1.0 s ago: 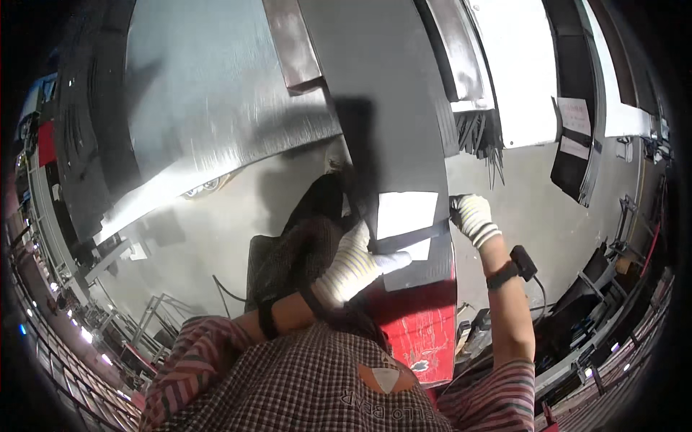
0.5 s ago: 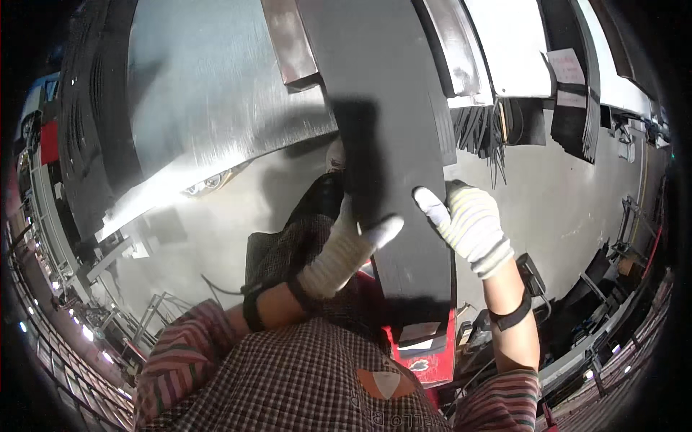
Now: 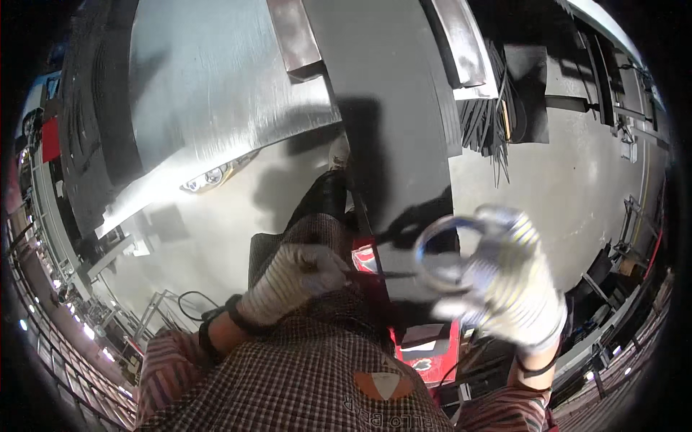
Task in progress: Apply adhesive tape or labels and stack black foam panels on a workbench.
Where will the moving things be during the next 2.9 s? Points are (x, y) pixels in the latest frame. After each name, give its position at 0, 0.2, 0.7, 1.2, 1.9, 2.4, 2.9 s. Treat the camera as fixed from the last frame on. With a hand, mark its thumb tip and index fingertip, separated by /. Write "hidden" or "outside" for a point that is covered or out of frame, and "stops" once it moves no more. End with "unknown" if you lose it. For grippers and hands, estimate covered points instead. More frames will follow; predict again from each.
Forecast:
long stack of black foam panels with white label: (398, 157) (411, 154) (405, 146) (400, 147) (412, 161) stops
roll of black adhesive tape: (450, 254) (474, 202) (336, 227) (448, 226) (430, 257) (419, 276) (477, 229)
left hand: (350, 290)/(346, 287) (376, 219)/(378, 209) (345, 234)/(350, 218) (395, 230)/(400, 210) (407, 255)/(399, 202) (379, 307)/(378, 283) (364, 270)/(367, 223)
right hand: (446, 290)/(431, 261) (454, 214)/(458, 200) (379, 247)/(447, 195) (441, 258)/(438, 243) (457, 217)/(491, 240) (415, 326)/(383, 295) (460, 290)/(481, 246)

